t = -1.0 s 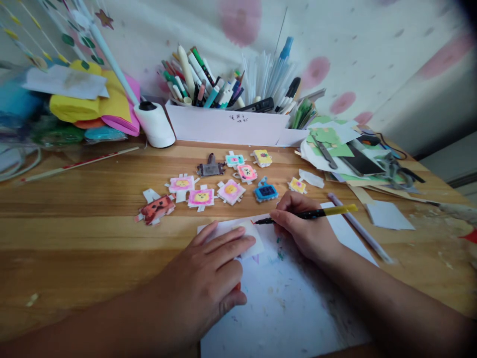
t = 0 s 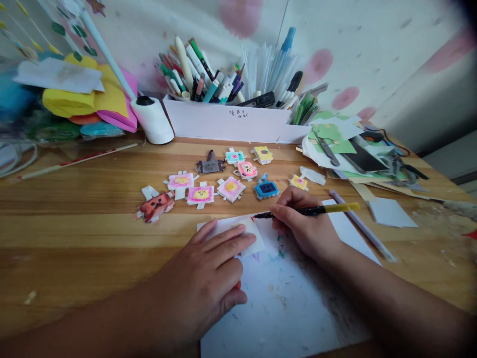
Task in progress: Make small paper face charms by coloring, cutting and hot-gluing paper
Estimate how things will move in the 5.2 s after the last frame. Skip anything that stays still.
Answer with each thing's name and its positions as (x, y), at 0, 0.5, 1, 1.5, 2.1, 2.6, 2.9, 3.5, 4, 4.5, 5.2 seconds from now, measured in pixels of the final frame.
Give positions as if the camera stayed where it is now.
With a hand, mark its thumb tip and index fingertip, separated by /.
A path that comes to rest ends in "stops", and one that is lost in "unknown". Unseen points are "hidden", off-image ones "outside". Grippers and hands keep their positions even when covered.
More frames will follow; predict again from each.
right hand: (268, 207)/(281, 214) (265, 210)/(277, 217) (267, 210)/(280, 216) (269, 208)/(281, 216) (272, 209)/(284, 218) (272, 211)/(283, 220) (272, 214)/(284, 222) (274, 217)/(286, 226) (274, 216)/(287, 225) (274, 213)/(285, 222) (271, 206)/(281, 215)

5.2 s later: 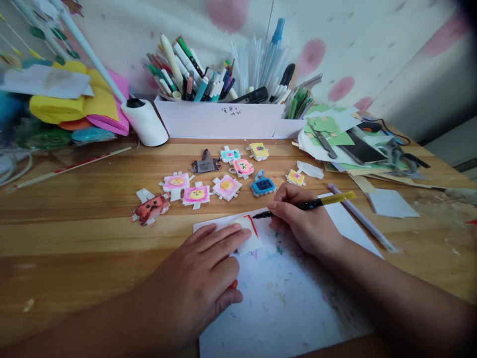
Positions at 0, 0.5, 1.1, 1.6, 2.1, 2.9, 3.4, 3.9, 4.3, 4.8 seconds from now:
black and yellow brush marker: (306, 205) (309, 207) (309, 214) (310, 215) (310, 213) (310, 214) (309, 215) stops
right hand: (266, 203)/(277, 212) (269, 210)/(283, 217) (268, 218)/(282, 226) (270, 222)/(284, 228) (271, 220)/(286, 227) (269, 220)/(283, 227) (269, 221)/(284, 228) stops

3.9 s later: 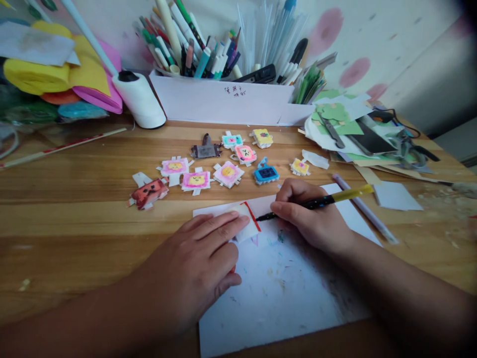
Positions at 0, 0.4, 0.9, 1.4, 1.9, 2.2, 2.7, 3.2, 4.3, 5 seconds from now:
black and yellow brush marker: (315, 203) (315, 204) (313, 206) (314, 205) (311, 202) (309, 203) (310, 203) (309, 199) (306, 198) (304, 201)
right hand: (271, 207)/(287, 216) (270, 207)/(285, 215) (269, 209)/(285, 217) (269, 209)/(284, 218) (268, 203)/(281, 212) (268, 203)/(281, 212) (266, 204)/(280, 212) (267, 201)/(280, 208) stops

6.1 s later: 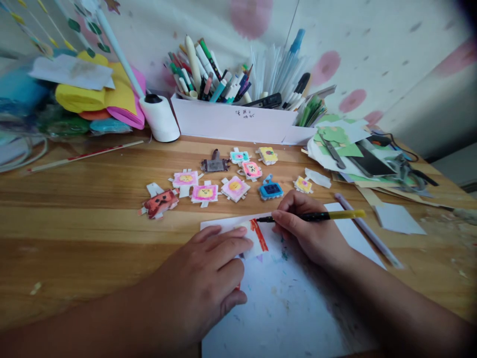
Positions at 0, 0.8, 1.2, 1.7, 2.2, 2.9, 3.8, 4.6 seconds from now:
black and yellow brush marker: (311, 217) (313, 216) (313, 216) (314, 219) (311, 218) (313, 221) (314, 223) (318, 224)
right hand: (272, 212)/(285, 219) (272, 214)/(286, 220) (272, 215)/(286, 221) (272, 219)/(286, 227) (272, 221)/(286, 226) (273, 225)/(289, 229) (275, 231)/(292, 236) (277, 235)/(294, 237)

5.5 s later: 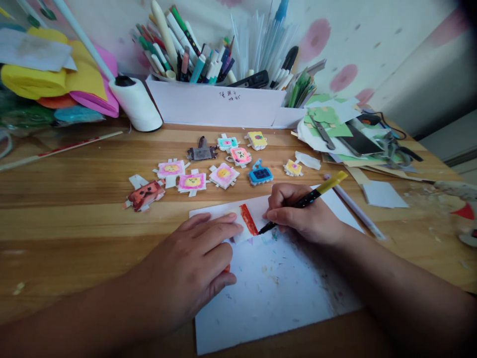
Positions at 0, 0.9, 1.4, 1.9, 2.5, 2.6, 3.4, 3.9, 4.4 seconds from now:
black and yellow brush marker: (303, 201) (323, 205) (306, 191) (301, 199) (298, 203) (296, 205) (296, 207) (292, 214) (293, 214)
small white paper piece with red border: (242, 224) (242, 233) (245, 232) (243, 234) (234, 228) (234, 230) (233, 231) (232, 236) (231, 236)
red marker cap: (227, 268) (214, 237) hidden hidden hidden hidden hidden hidden hidden
left hand: (232, 270)/(223, 271) (224, 243)/(219, 242) (218, 249)/(232, 240) (234, 253)/(227, 224) (229, 245)/(228, 220) (228, 245)/(227, 220) (225, 243)/(229, 222) (220, 244)/(231, 225) (219, 244)/(233, 225)
right hand: (266, 215)/(282, 217) (276, 193)/(260, 192) (269, 197)/(283, 201) (261, 205)/(270, 207) (256, 216)/(274, 217) (255, 218)/(271, 219) (255, 222)/(271, 223) (255, 230)/(272, 229) (254, 231)/(271, 230)

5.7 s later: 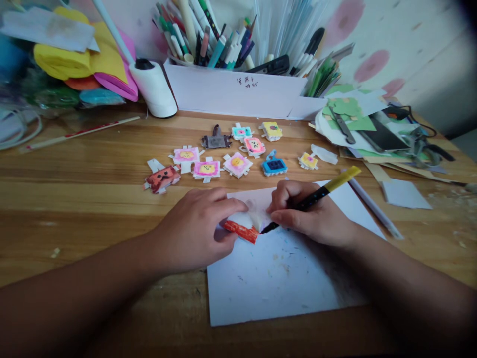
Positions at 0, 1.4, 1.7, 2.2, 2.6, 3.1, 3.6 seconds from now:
black and yellow brush marker: (312, 199) (313, 193) (311, 193) (311, 191) (312, 190) (315, 190) (314, 200)
right hand: (269, 213)/(285, 213) (269, 205)/(286, 208) (269, 203)/(285, 208) (271, 201)/(288, 206) (272, 200)/(287, 204) (274, 202)/(290, 206) (270, 214)/(288, 216)

